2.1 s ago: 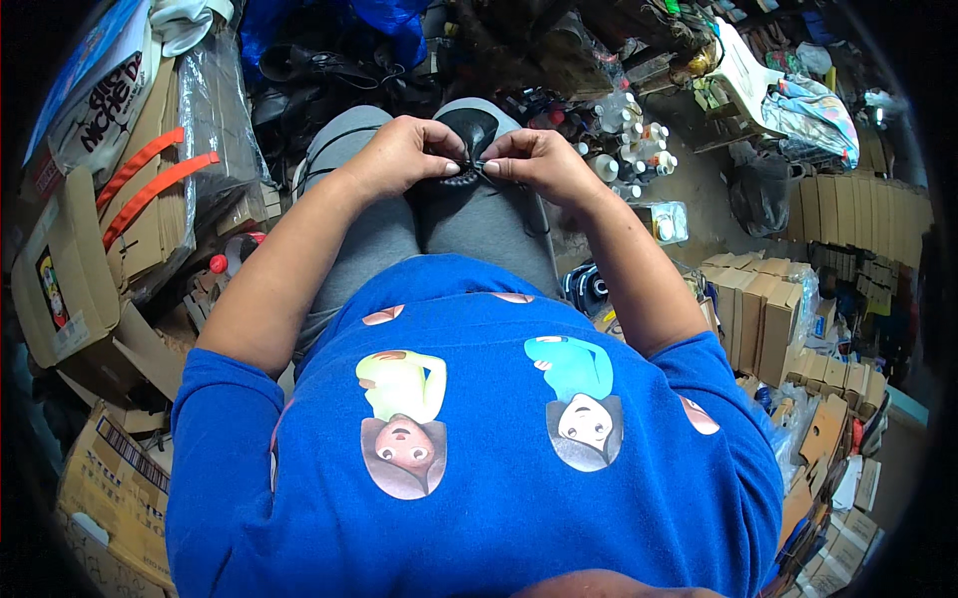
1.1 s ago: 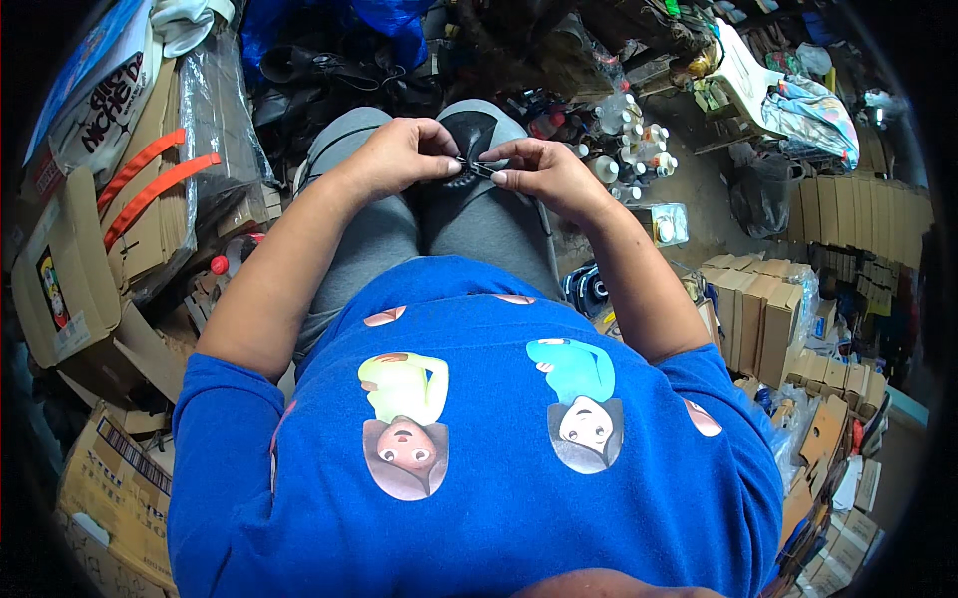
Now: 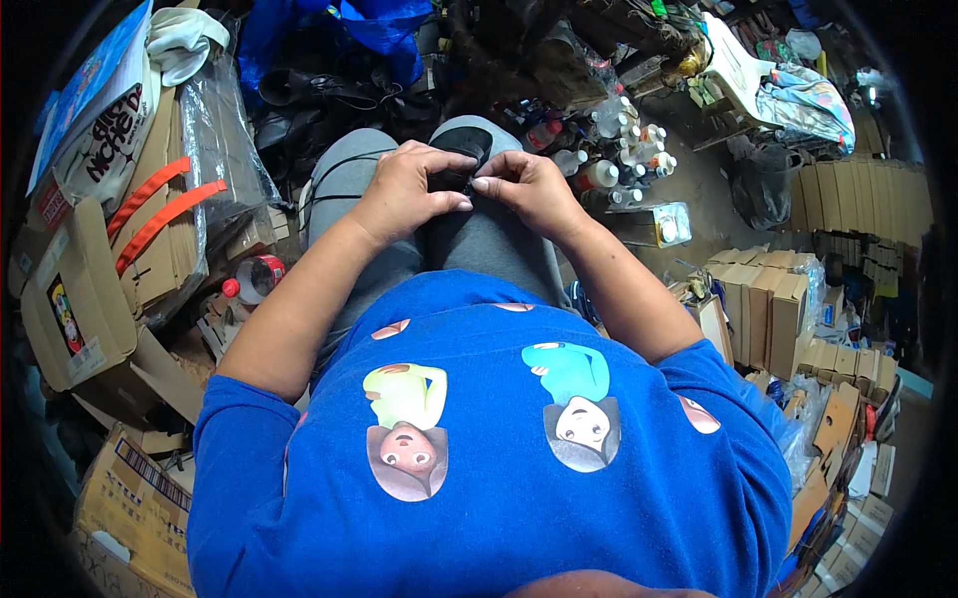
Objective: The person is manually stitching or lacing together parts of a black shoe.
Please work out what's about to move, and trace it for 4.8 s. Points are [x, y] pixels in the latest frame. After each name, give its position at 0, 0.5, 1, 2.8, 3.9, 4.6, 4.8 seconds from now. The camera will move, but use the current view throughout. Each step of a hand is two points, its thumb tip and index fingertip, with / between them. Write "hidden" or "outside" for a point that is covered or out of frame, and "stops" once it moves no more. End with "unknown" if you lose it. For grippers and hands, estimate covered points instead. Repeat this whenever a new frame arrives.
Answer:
black leather shoe: [461, 152] [457, 160] [463, 161] [455, 162] [460, 171] [466, 178] [465, 179]
long black lace: [470, 184] [478, 180] [492, 181] [472, 179] [496, 171] [489, 188] [487, 191]
left hand: [461, 204]/[468, 166] [439, 175]/[436, 164] [451, 177]/[456, 171] [56, 208]/[49, 196] [467, 166]/[478, 135] [479, 178]/[480, 165] [480, 177]/[480, 163]
right hand: [478, 186]/[483, 183] [500, 174]/[505, 173] [545, 175]/[549, 179] [720, 256]/[723, 246] [520, 166]/[511, 157] [502, 195]/[492, 189] [499, 199]/[488, 194]

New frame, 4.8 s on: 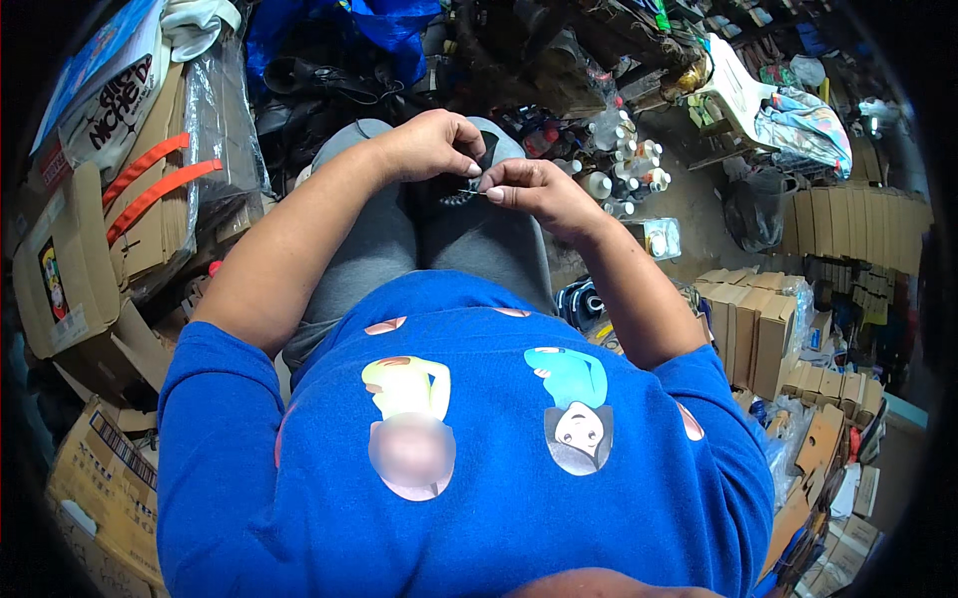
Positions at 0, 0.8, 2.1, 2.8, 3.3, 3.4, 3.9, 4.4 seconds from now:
long black lace: [477, 188] [477, 191] [477, 184] [472, 181] [494, 167] [491, 165] [477, 182] [492, 188]
left hand: [472, 175]/[473, 162] [477, 169]/[473, 158] [455, 181]/[484, 170] [460, 162]/[477, 139] [420, 167]/[423, 154] [402, 126]/[406, 118] [357, 77]/[353, 111] [270, 102]/[272, 72]
right hand: [489, 197]/[479, 191] [491, 200]/[483, 194] [507, 201]/[488, 187] [484, 183]/[484, 183] [554, 120]/[532, 131] [577, 121]/[548, 119] [570, 143]/[567, 176] [594, 218]/[598, 190]

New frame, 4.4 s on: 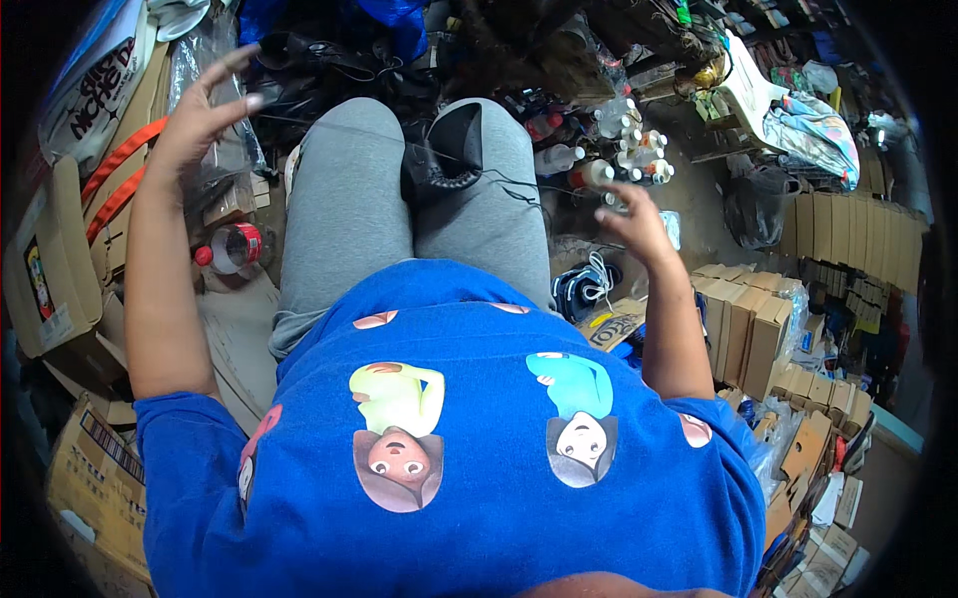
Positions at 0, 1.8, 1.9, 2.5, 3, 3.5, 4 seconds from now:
long black lace: [494, 176] [485, 169] [485, 169] [481, 168] [448, 161] [469, 173] [473, 171]
left hand: [257, 81]/[260, 49] [474, 154]/[492, 148] [478, 152]/[491, 147] [464, 163]/[485, 151] [379, 160]/[402, 148] [428, 172]/[444, 161] [425, 166]/[443, 156]
right hand: [597, 212]/[603, 182] [523, 185]/[500, 167] [523, 181]/[500, 166] [498, 178]/[489, 164] [503, 208]/[485, 176] [510, 195]/[487, 171] [519, 177]/[490, 163]

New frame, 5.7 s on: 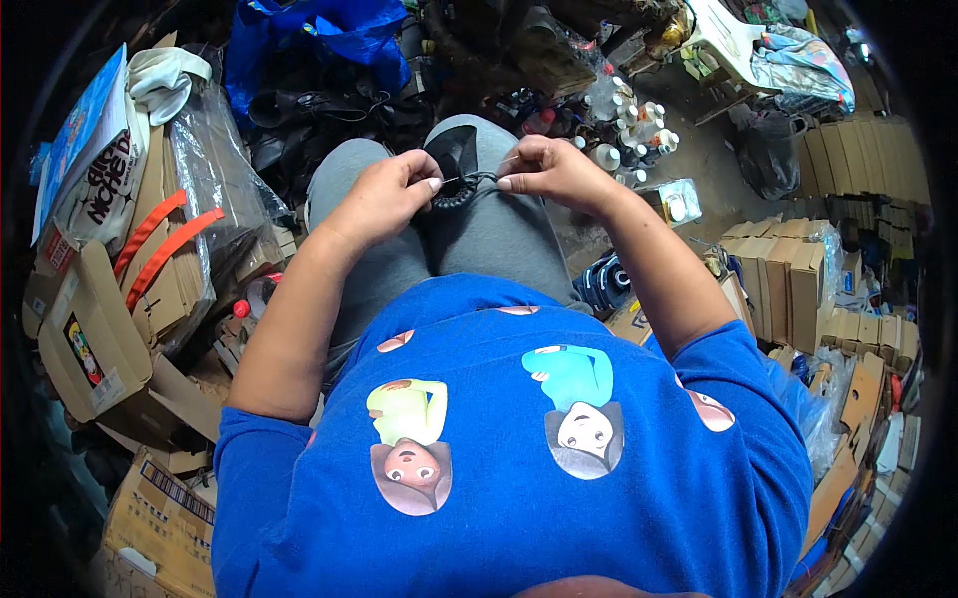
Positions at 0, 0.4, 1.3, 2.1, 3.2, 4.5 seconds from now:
long black lace: [479, 178] [493, 187] [469, 176] [450, 179] [487, 171] [456, 182]
left hand: [436, 188]/[433, 187] [450, 185]/[448, 180] [291, 200]/[290, 198] [67, 221]/[54, 212] [458, 176]/[457, 153] [459, 170]/[468, 148]
right hand: [504, 186]/[506, 179] [535, 124]/[540, 119] [567, 103]/[565, 111] [708, 206]/[705, 189] [504, 155]/[494, 147] [482, 172]/[479, 170]

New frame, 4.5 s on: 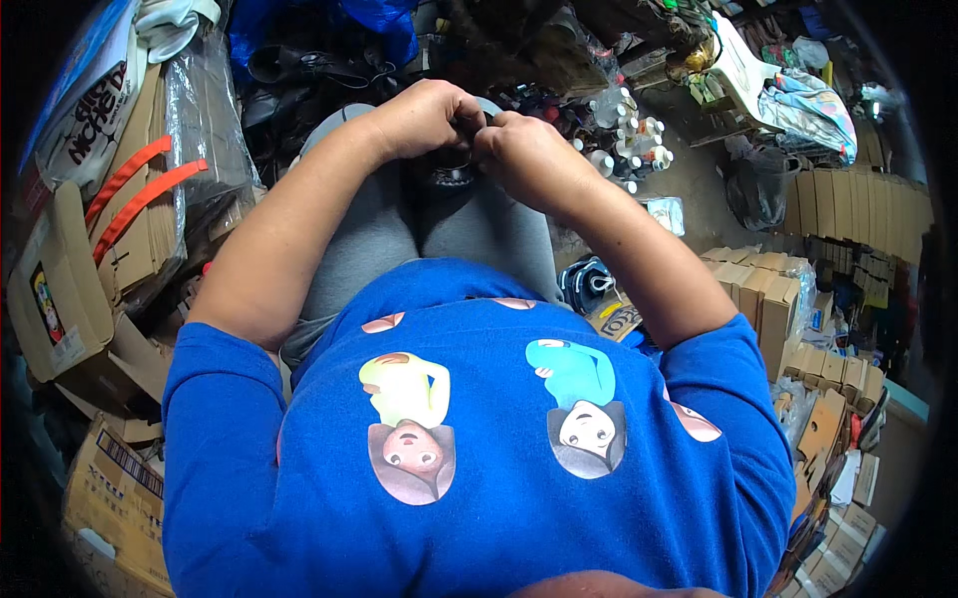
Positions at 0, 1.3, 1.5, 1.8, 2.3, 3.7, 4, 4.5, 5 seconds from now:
long black lace: [458, 164] [476, 158] [377, 129] [377, 129] [497, 208] [505, 206] [505, 204] [505, 203] [457, 169]
left hand: [462, 153]/[476, 132] [363, 53]/[362, 95] [277, 137]/[287, 87] [439, 208]/[446, 175] [442, 145]/[454, 128] [454, 158]/[476, 149] [466, 156]/[481, 149] [457, 163]/[477, 151] [398, 152]/[433, 135]
right hand: [487, 159]/[483, 157] [603, 138]/[592, 169] [591, 210]/[594, 184] [490, 152]/[476, 116] [479, 147]/[504, 139] [502, 180]/[492, 173] [505, 179]/[491, 166] [502, 175]/[488, 164] [506, 201]/[481, 173]

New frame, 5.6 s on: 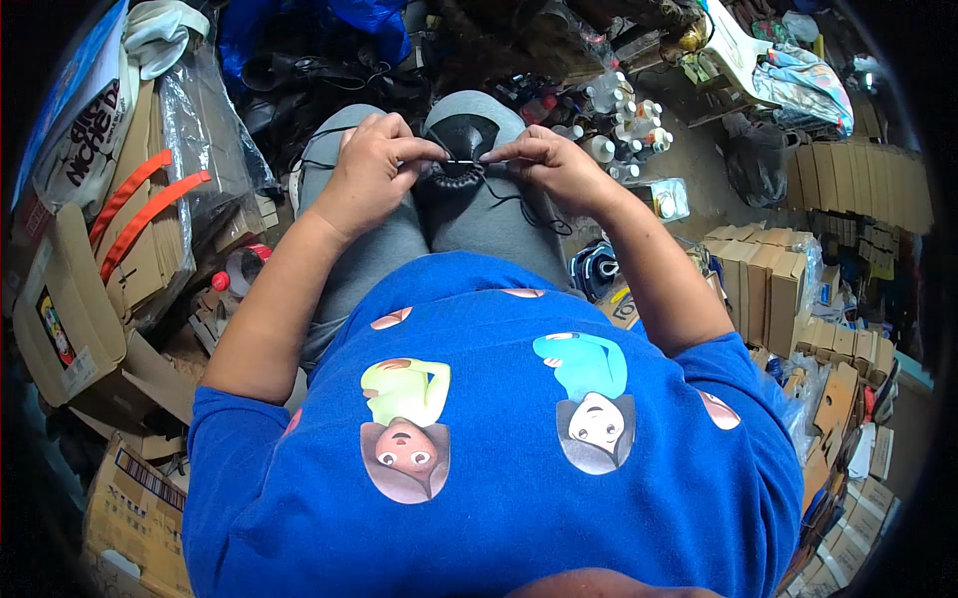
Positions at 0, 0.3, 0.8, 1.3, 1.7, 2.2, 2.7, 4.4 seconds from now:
long black lace: [491, 190] [491, 187] [491, 189] [489, 185] [493, 188] [491, 180] [502, 186] [468, 160]
left hand: [416, 166]/[437, 154] [415, 166]/[437, 154] [426, 170]/[445, 162] [433, 172]/[442, 158] [459, 169]/[456, 161] [442, 163]/[437, 161] [448, 158]/[450, 152] [86, 160]/[82, 137]
right hand: [515, 175]/[486, 158] [508, 168]/[488, 158] [510, 171]/[485, 159] [499, 180]/[483, 157] [480, 163]/[483, 157] [496, 179]/[496, 163] [535, 121]/[538, 112] [688, 242]/[678, 230]

